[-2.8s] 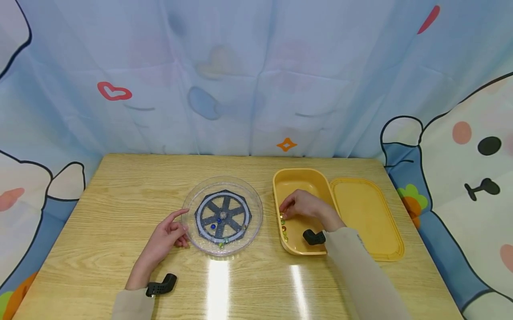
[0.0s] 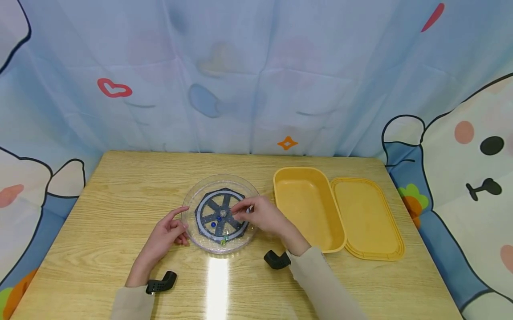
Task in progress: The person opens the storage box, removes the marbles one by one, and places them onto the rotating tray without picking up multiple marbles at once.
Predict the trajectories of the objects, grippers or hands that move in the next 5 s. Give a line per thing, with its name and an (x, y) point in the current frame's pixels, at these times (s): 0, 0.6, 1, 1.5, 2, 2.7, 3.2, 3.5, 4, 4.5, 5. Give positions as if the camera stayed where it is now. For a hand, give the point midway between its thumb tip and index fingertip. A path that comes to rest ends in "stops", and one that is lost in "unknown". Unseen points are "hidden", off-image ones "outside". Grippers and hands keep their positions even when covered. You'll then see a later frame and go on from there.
green glass marble: (283, 221) (283, 221) (283, 221) (283, 221) (282, 221) (282, 220) (282, 196) (265, 195) (231, 216) (241, 223) (241, 223)
right hand: (249, 212) (281, 193) (295, 195) (295, 214) (295, 217) (295, 215) (296, 196) (280, 197) (247, 216) (251, 214) (282, 195)

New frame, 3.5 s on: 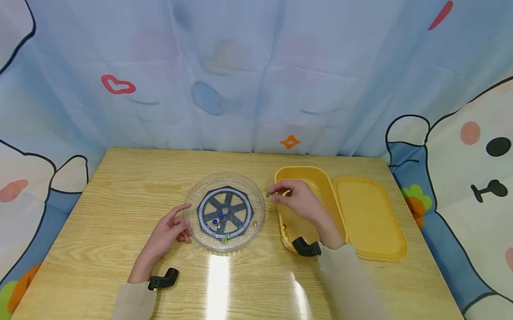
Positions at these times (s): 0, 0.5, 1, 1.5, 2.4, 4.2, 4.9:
green glass marble: (269, 194) (233, 215) (255, 208) stops
red-orange glass marble: (285, 226) (285, 226) (285, 226) (285, 226) (286, 226) (279, 201) (248, 219)
right hand: (283, 195) (249, 214) (253, 212) (284, 194) (300, 222) (293, 201) (262, 217)

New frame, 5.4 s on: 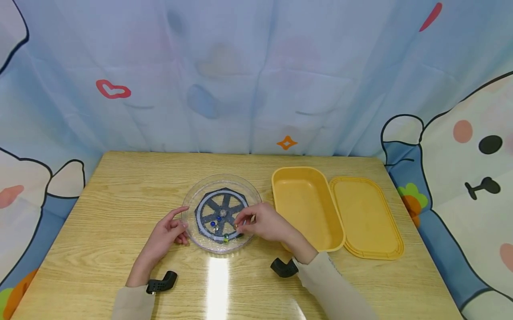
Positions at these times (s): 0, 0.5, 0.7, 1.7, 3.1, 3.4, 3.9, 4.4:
yellow-green glass marble: (284, 233) (284, 233) (284, 233) (284, 233) (285, 230) (284, 223) (276, 209) (252, 214)
right hand: (251, 227) (253, 225) (261, 218) (299, 210) (298, 227) (298, 219) (290, 208) (267, 213)

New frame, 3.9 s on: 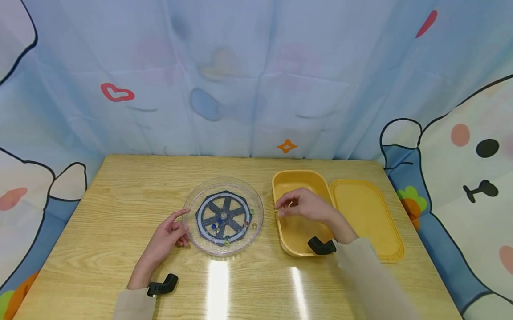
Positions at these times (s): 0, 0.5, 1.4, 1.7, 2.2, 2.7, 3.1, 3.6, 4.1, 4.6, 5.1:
yellow-green glass marble: (276, 211) (252, 216) (212, 201) stops
yellow-green glass marble: (295, 245) (295, 245) (295, 245) (295, 245) (295, 245) (295, 245) (295, 245) (295, 245) (295, 245) (278, 193) (283, 183)
right hand: (290, 210) (267, 215) (256, 215) (265, 210) (303, 202) (307, 199) (308, 196) (309, 192) (293, 193) (290, 192) (296, 182)

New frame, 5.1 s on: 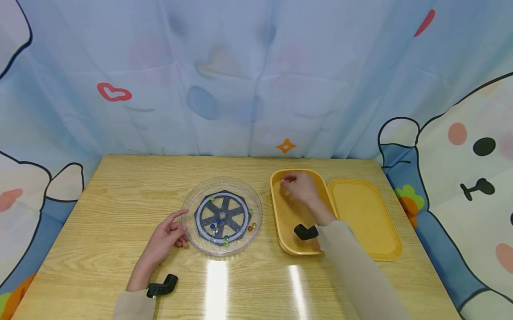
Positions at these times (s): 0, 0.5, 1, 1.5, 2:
yellow-green glass marble: (281, 182) (272, 181) (244, 193) (232, 201) (229, 217)
right hand: (294, 181) (285, 181) (259, 194) (248, 201) (245, 205)

